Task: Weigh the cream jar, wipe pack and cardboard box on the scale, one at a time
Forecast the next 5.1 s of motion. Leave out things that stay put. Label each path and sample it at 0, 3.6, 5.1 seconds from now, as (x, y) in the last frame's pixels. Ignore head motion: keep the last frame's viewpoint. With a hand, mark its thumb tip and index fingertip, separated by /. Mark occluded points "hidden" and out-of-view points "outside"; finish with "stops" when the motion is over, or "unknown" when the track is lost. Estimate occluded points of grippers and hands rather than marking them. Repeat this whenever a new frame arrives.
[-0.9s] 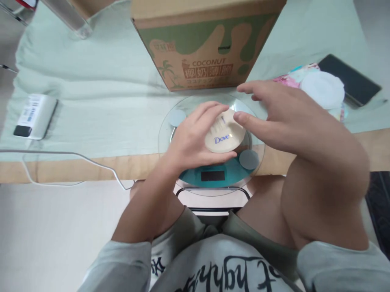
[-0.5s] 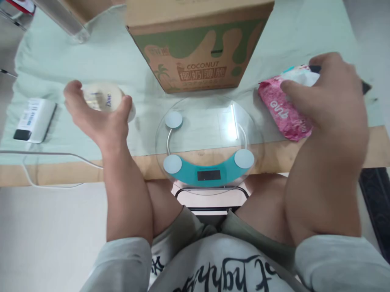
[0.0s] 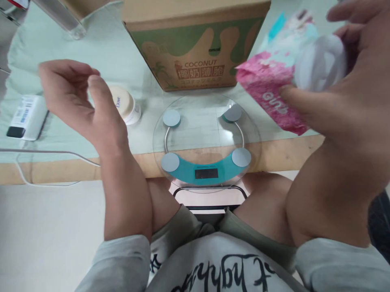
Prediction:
pink wet wipe pack: (291, 75) hidden (289, 130)
coconut-print cardboard box: (197, 42) (200, 78) hidden
left hand: (100, 88)/(81, 72) (184, 88)/(185, 107) unknown

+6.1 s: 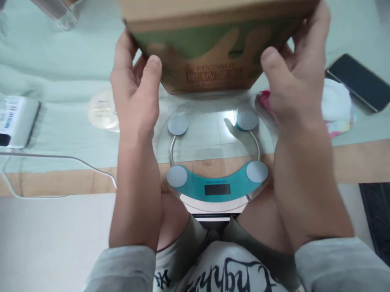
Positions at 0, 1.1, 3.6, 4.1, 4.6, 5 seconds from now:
Dove cream jar: (104, 111) (104, 111) (117, 104) (161, 118) (228, 139) (225, 138)
pink wet wipe pack: (326, 108) (264, 110) (305, 110) (314, 117) stops
coconut-print cardboard box: (218, 42) (216, 71) stops
left hand: (146, 70)/(144, 27) (149, 75)/(154, 91) (123, 118)/(82, 88) unknown
right hand: (270, 60)/(302, 1) (266, 138)/(273, 78) (289, 108)/(331, 66) (229, 134)/(226, 112) (235, 135)/(228, 111) (237, 135)/(224, 116)

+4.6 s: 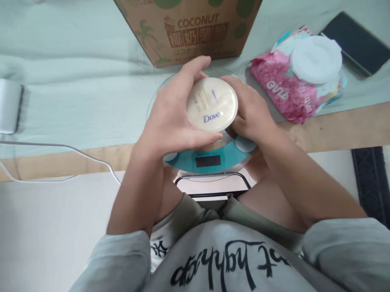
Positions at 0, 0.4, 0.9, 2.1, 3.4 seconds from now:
pink wet wipe pack: (297, 75) (297, 75) (297, 75) (297, 75) (194, 114)
left hand: (222, 137)/(221, 65) (154, 67)/(164, 80) (180, 97)/(182, 63) (129, 89)/(130, 65) (95, 74)/(113, 46)
right hand: (222, 108)/(215, 83) (225, 107)/(212, 89) (221, 109)/(211, 89) (234, 99)/(223, 75) (203, 126)/(187, 79)

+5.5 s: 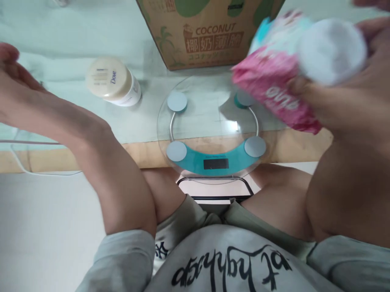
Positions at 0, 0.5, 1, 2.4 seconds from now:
Dove cream jar: (113, 82) (113, 82) hidden (214, 112)
pink wet wipe pack: (292, 71) (326, 81) stops
right hand: (281, 81)/(332, 5) (211, 134)/(216, 91) (209, 144)/(213, 100) (216, 138)/(215, 98)

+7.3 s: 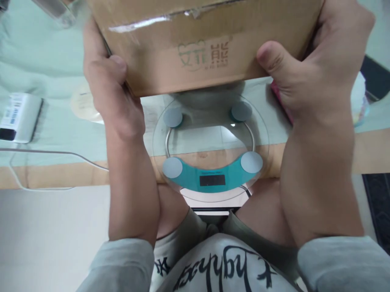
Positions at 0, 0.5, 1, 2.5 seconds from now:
pink wet wipe pack: (358, 99) (358, 99) (309, 99) (210, 135)
coconut-print cardboard box: (204, 45) (204, 34) (202, 48) (202, 48)
left hand: (118, 40)/(116, 48) (142, 53)/(136, 27) (142, 75)/(147, 91) (206, 107)/(208, 114)
right hand: (262, 53)/outside (253, 50)/outside (285, 109)/(333, 64) (222, 121)/(216, 113)

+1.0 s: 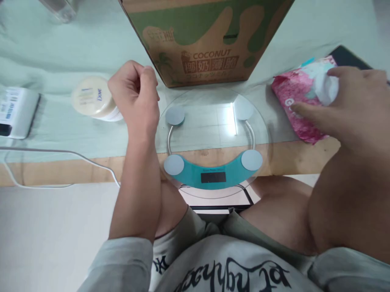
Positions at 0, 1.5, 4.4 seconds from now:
pink wet wipe pack: (308, 97) (212, 130) (311, 106)
left hand: (145, 71)/(150, 87) (208, 103)/(210, 111) (94, 81)/(65, 68)
right hand: (283, 108)/(330, 65) (224, 118)/(218, 110) (218, 147)/(212, 130)

